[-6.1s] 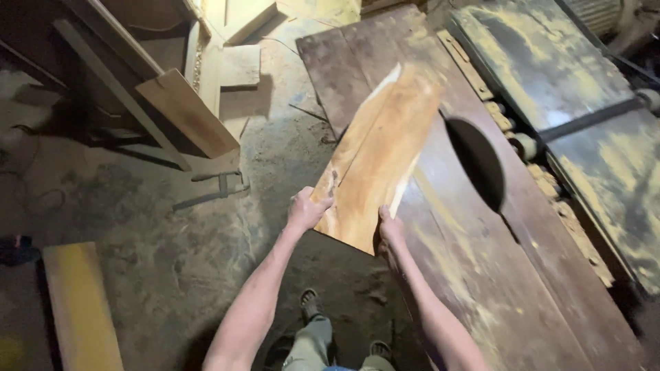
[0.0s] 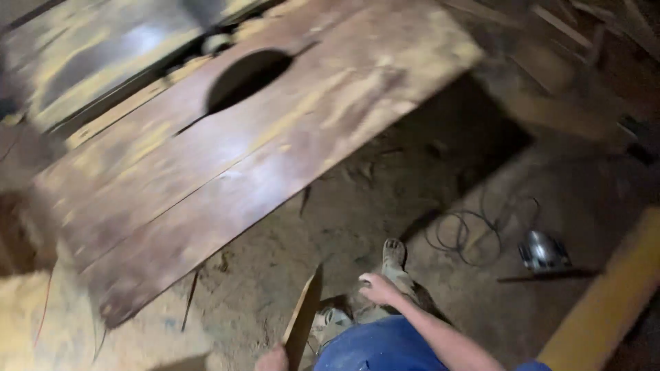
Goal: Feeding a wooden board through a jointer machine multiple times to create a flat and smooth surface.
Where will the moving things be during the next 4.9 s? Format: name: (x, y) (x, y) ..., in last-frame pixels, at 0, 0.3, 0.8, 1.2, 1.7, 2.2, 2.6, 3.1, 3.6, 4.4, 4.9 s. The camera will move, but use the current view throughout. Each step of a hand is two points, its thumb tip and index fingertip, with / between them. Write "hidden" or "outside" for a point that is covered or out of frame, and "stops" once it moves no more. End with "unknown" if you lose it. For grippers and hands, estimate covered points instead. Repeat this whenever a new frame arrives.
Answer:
wide wooden board: hidden (424, 226) (455, 33) (297, 6) (298, 40) (342, 19) (419, 22) (436, 70) (413, 96) (401, 108) (397, 112)
right hand: (361, 289)/(359, 277) (440, 244)/(439, 208) (484, 38)/(489, 40) outside (305, 4)/(312, 2) outside outside (442, 30)/(424, 35) (432, 46)/(406, 52) (420, 56)/(393, 63) (414, 59)/(389, 66)

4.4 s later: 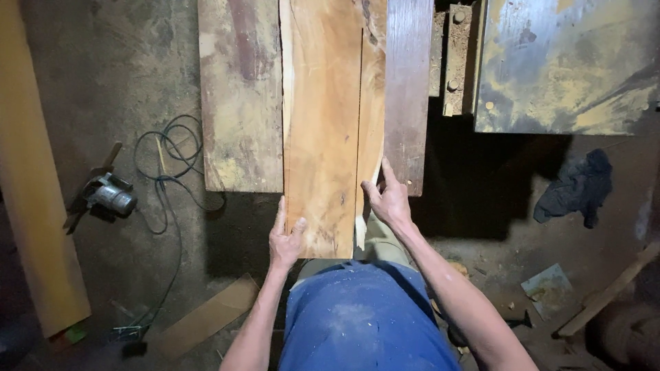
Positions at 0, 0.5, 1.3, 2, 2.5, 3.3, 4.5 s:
wide wooden board: (328, 124) (328, 119) (329, 113) (327, 104) (326, 98) (325, 90) (320, 111)
left hand: (302, 221)/(283, 198) (303, 216)/(284, 194) (309, 212)/(284, 194) (311, 196)/(285, 181) (313, 187)/(285, 173) (313, 171)/(284, 156) (311, 213)/(286, 199)
right hand: (364, 185)/(381, 158) (367, 180)/(383, 154) (367, 172)/(383, 147) (368, 162)/(385, 135) (369, 150)/(385, 125) (366, 133)/(382, 108) (369, 181)/(385, 153)

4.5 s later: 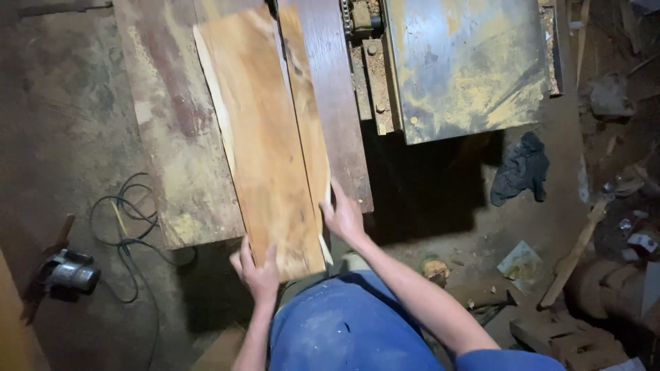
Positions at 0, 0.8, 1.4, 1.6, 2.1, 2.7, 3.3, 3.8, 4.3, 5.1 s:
wide wooden board: (263, 147) (254, 178) (247, 174) (248, 173) (248, 187) (266, 187) (303, 229) (334, 165) (340, 151) (333, 134)
narrow wooden offcut strip: (311, 136) (435, 194) (617, 162) outside (489, 249) hidden hidden hidden hidden hidden
left hand: (274, 245)/(246, 236) (248, 280)/(253, 280) (252, 274)/(253, 279) (255, 274)/(254, 276) (258, 274)/(255, 272) (268, 278)/(270, 276) (287, 327)/(300, 332) (305, 261)/(306, 255) (359, 291)/(323, 248) (352, 269)/(320, 227)
right hand: (320, 203)/(330, 174) (429, 282)/(412, 270) (532, 249)/(530, 233) (565, 240)/(580, 239) (482, 259)/(481, 260) (535, 162)/(533, 160) (347, 289)/(330, 269) (367, 241)/(363, 213) (373, 224)/(385, 190) (354, 175)/(373, 136)

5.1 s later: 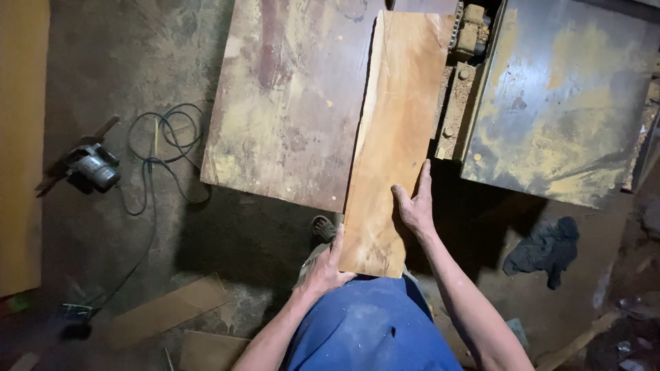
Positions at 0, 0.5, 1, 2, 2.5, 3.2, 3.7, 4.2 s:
wide wooden board: (392, 142) (395, 135) (396, 126) (398, 107) (400, 94) (402, 81) (405, 71) (408, 58)
left hand: (355, 274)/(343, 223) (354, 269)/(343, 218) (355, 264)/(344, 215) (356, 242)/(346, 193) (356, 233)/(348, 181) (359, 220)/(348, 166) (362, 211)/(351, 158) (365, 197)/(354, 144)
right hand: (394, 188)/(428, 160) (395, 181)/(428, 155) (397, 175)/(430, 147) (401, 152)/(433, 125) (403, 139)/(433, 112) (404, 126)/(436, 98) (405, 115)/(437, 87) (408, 101)/(440, 72)

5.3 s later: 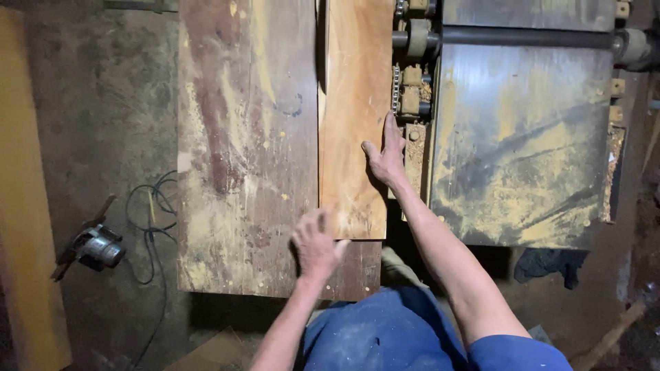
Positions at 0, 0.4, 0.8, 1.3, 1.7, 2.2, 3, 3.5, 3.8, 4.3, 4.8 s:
wide wooden board: (356, 101) (355, 103) (356, 93) (355, 75) (355, 61) (356, 44) (357, 21) (358, 8) (360, 3) (356, 106) (352, 264)
left hand: (352, 243)/(333, 204) (380, 225)/(384, 197) (380, 205)/(385, 181) (380, 186)/(385, 158) (383, 164)/(386, 139) (388, 142)/(388, 116) (392, 111)/(390, 84) (392, 105)/(390, 75) (389, 104)/(390, 73) (390, 236)/(383, 205) (325, 303)/(315, 293)
right hand: (363, 143)/(388, 109) (360, 139)/(385, 108) (361, 125)/(386, 94) (356, 103)/(380, 70) (356, 86)/(381, 51) (360, 64)/(382, 28) (360, 32)/outside (361, 28)/outside (363, 24)/outside (359, 146)/(375, 120) (358, 300)/(388, 272)

